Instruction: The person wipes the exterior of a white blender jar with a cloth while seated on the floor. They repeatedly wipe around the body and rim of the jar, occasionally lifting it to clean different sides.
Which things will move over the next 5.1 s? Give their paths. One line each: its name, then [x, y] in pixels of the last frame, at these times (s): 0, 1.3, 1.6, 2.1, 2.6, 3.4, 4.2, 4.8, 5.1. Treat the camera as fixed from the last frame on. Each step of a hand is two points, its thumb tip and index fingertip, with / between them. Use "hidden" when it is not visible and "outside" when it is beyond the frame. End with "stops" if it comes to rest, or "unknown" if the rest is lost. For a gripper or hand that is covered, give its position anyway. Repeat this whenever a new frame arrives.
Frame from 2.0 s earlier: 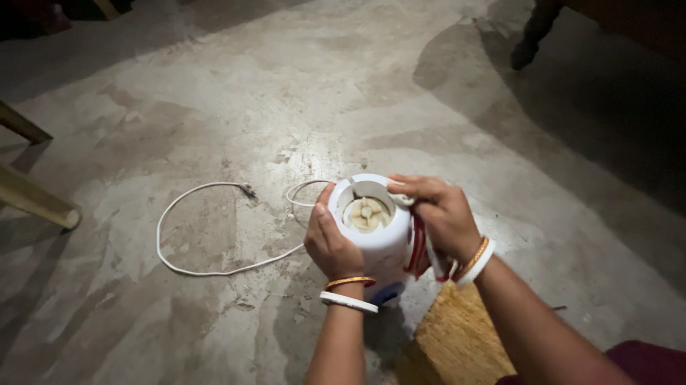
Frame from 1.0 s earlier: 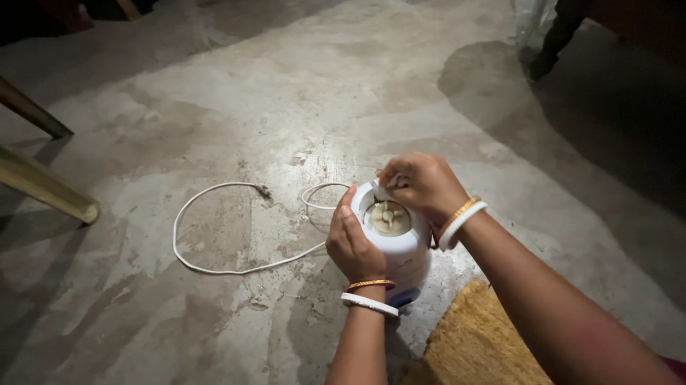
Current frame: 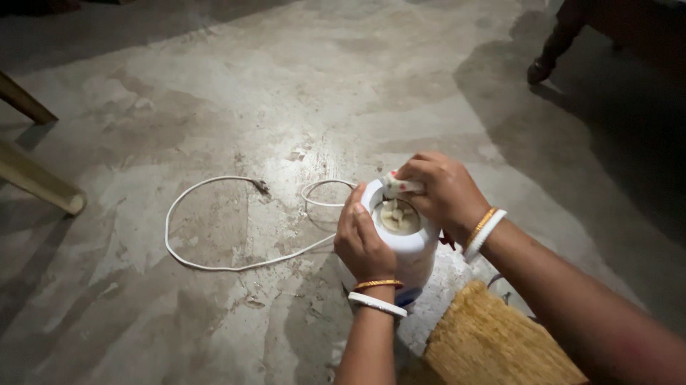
white blender base: [400, 240] [398, 243] [400, 240] [403, 240] [402, 235] [401, 234] [387, 227] [390, 245] [386, 238]
red and white striped cloth: [403, 187] [420, 190] [397, 184] [420, 187] [439, 234] [434, 227] [468, 255] [395, 240] [452, 212]
left hand: [356, 206]/[362, 184] [354, 208]/[361, 186] [355, 206]/[363, 183] [356, 207]/[365, 182] [352, 205]/[362, 180] [350, 202]/[364, 178] [331, 209]/[357, 180] [341, 210]/[353, 185] [341, 214]/[351, 190]
right hand: [402, 197]/[398, 178] [417, 193]/[426, 190] [404, 187]/[405, 179] [413, 191]/[423, 189] [420, 180]/[418, 178] [441, 239]/[435, 223] [392, 248]/[385, 234] [401, 249]/[393, 235] [375, 200]/[372, 188]

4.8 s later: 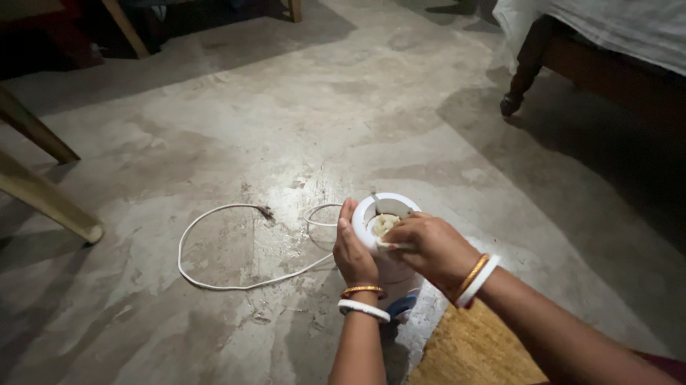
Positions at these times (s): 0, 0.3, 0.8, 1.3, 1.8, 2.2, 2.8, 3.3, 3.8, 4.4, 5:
white blender base: [385, 252] [381, 246] [388, 249] [378, 253] [387, 246] [388, 244] [390, 246] [387, 245] [387, 241] [377, 234] [384, 234]
red and white striped cloth: [388, 245] [435, 218] [439, 206] [430, 220] [453, 185] [428, 186] [441, 186] [437, 273] [421, 249] [418, 237] [416, 261]
right hand: [393, 252]/[386, 241] [369, 211]/[366, 202] [383, 232]/[370, 225] [357, 228]/[347, 216] [384, 224]/[375, 223] [373, 209]/[368, 203] [382, 204]/[376, 192] [401, 202]/[405, 201] [409, 193]/[407, 184] [425, 232]/[422, 212] [421, 262]/[424, 243]

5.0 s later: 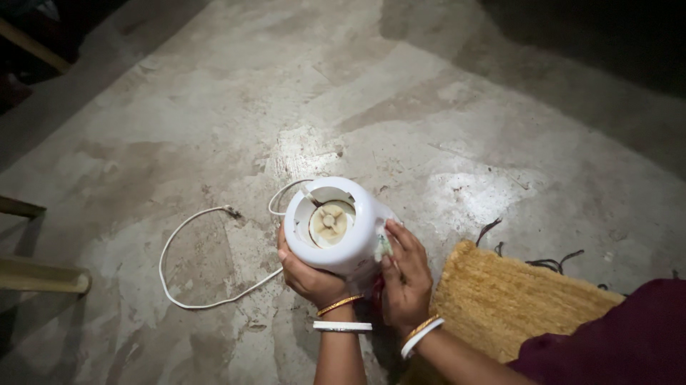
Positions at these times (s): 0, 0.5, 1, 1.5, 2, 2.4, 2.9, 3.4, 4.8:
white blender base: [339, 233] [331, 234] [338, 237] [338, 239] [340, 241] [339, 238] [337, 240] [335, 238] [364, 252]
red and white striped cloth: [382, 255] [370, 240] [393, 269] [402, 271] [399, 247] [392, 292] [392, 264] [390, 258] [424, 293]
left hand: [278, 253]/[290, 219] [275, 253]/[288, 218] [277, 253]/[290, 218] [276, 255]/[291, 221] [277, 257]/[290, 221] [273, 256]/[288, 220] [274, 257]/[288, 222] [273, 258]/[287, 222] [349, 275]/[328, 185]
right hand: [387, 255]/[387, 231] [377, 247]/[377, 221] [396, 224]/[385, 212] [398, 233]/[395, 226] [377, 201]/[379, 201] [400, 261]/[397, 246] [397, 234]/[390, 218] [389, 218]/[381, 205] [428, 249]/[419, 241]

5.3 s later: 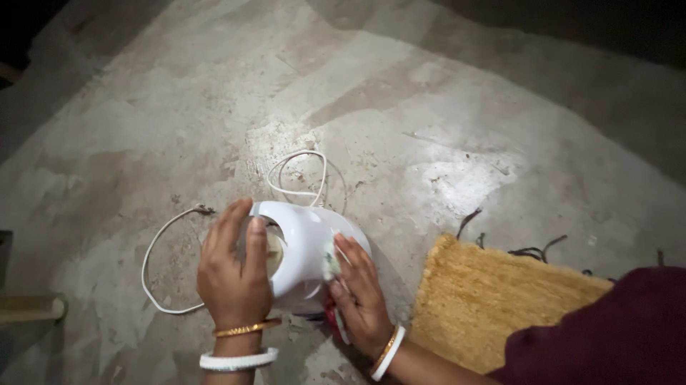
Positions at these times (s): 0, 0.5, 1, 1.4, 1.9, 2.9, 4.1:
white blender base: [305, 253] [300, 259] [305, 250] [305, 255] [309, 247] [312, 246] [285, 255]
red and white striped cloth: [332, 283] [342, 281] [341, 277] [350, 265] [354, 286] [370, 276] [360, 264]
left hand: [260, 219]/[247, 201] [262, 225]/[250, 205] [264, 220]/[249, 197] [263, 221]/[253, 200] [265, 215]/[254, 194] [262, 212]/[257, 193] [253, 238]/[201, 206]
right hand: [333, 281]/[334, 242] [329, 217]/[324, 207] [348, 259]/[350, 229] [357, 223]/[348, 214] [366, 234]/[357, 222] [363, 216]/[357, 222] [363, 217]/[354, 221]

